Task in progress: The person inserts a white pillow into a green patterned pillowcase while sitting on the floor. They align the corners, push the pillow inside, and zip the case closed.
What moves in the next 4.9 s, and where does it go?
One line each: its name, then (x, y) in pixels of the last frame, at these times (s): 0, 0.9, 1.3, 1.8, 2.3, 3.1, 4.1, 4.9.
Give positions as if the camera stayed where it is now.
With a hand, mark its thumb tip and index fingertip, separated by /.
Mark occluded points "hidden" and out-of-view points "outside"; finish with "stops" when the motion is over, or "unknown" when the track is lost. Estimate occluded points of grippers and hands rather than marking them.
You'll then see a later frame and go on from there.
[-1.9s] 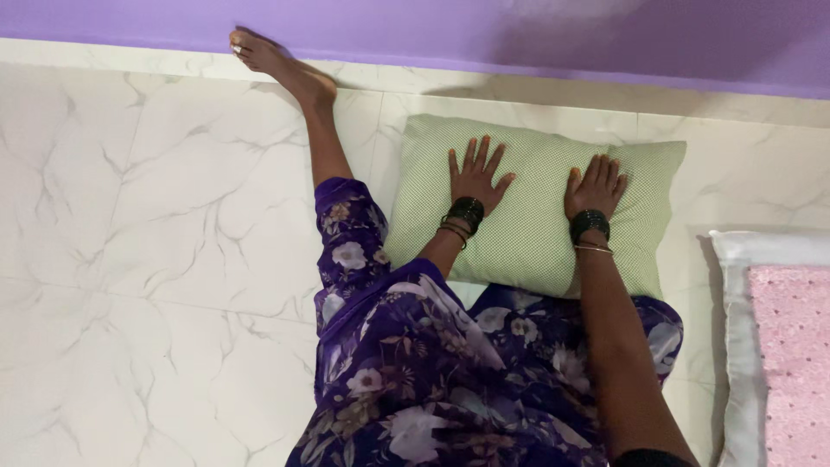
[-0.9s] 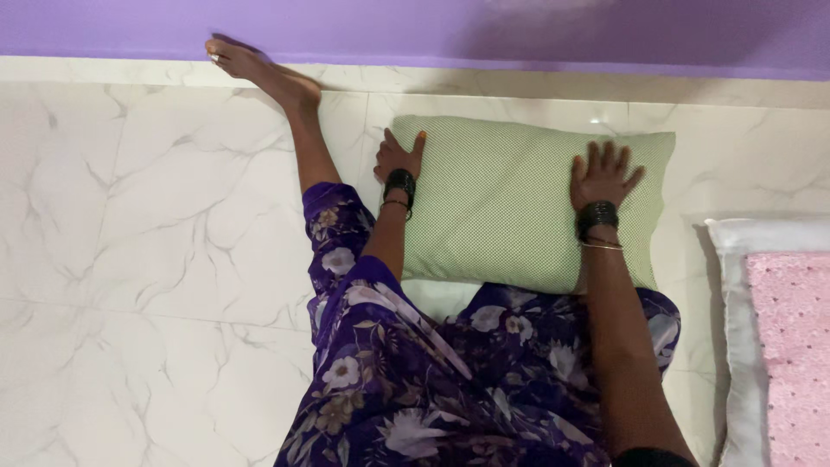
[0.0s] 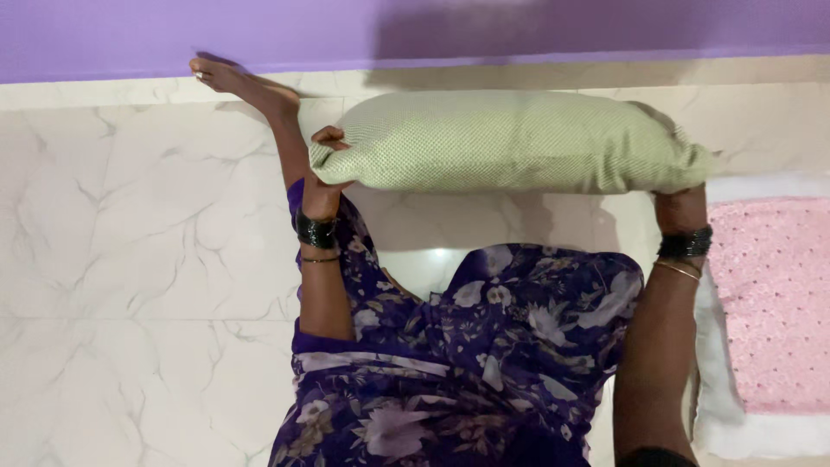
pillow in green patterned pillowcase: (510, 143) (463, 174) (466, 172) (467, 176) (467, 176) (452, 151) (464, 202) (457, 194)
left hand: (354, 168)/(340, 139) (431, 171)/(417, 145) (468, 197)/(461, 169) (463, 197)/(458, 170) (462, 202)/(456, 173) (424, 162)/(424, 137) (405, 223)/(399, 198) (550, 260)/(552, 242)
right hand: (652, 173)/(662, 150) (615, 197)/(614, 200) (563, 187)/(568, 185) (511, 181)/(534, 158) (521, 188)/(546, 167) (559, 211)/(563, 207) (442, 326)/(437, 292) (572, 286)/(583, 294)

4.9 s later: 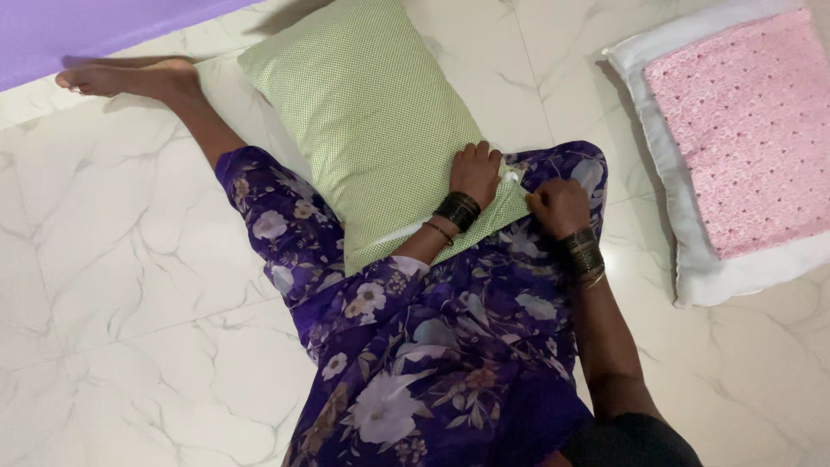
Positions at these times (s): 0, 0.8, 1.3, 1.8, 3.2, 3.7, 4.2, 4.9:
pillow in green patterned pillowcase: (383, 132) (419, 127) (413, 122) (413, 128) (424, 137) (445, 123) (441, 125) (439, 121)
left hand: (499, 176)/(496, 157) (551, 180)/(541, 151) (534, 178)/(533, 158) (538, 162)/(541, 154) (442, 246)/(433, 213) (404, 219)/(391, 207) (382, 209)/(377, 204) (379, 212)/(377, 209)
right hand: (527, 197)/(540, 202) (552, 207)/(549, 196) (565, 182)/(569, 176) (559, 185)/(557, 175) (556, 159)/(559, 155) (554, 174)/(570, 165) (422, 227)/(425, 219) (388, 218)/(390, 213)

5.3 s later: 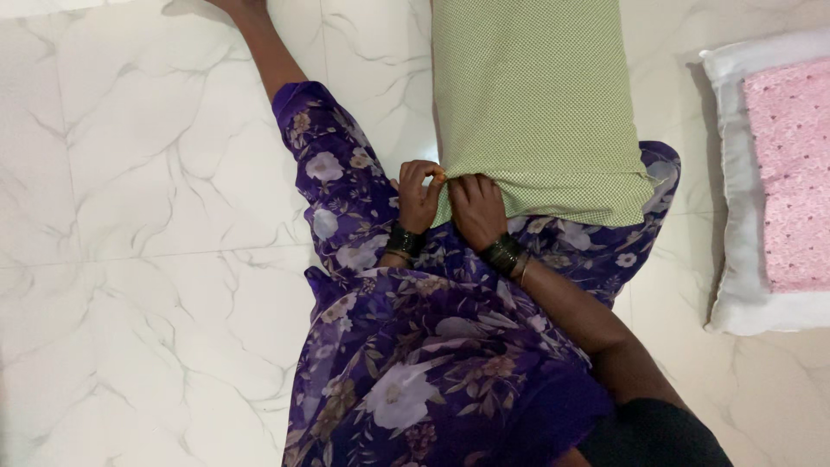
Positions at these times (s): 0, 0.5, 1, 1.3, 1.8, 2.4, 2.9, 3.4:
pillow in green patterned pillowcase: (534, 88) (535, 86) (541, 83) (539, 87) (547, 83) (546, 87) (543, 90) (554, 89)
left hand: (442, 174)/(440, 172) (444, 181)/(442, 177) (488, 186)/(484, 166) (528, 174)/(536, 162) (596, 171)/(613, 154) (593, 172)/(606, 163) (598, 170)/(603, 162) (451, 197)/(431, 186)
right hand: (451, 195)/(451, 178) (466, 204)/(480, 181) (524, 218)/(541, 181) (548, 209)/(572, 172) (588, 208)/(617, 176) (663, 193)/(669, 190) (639, 228)/(659, 216) (655, 226)/(662, 216)

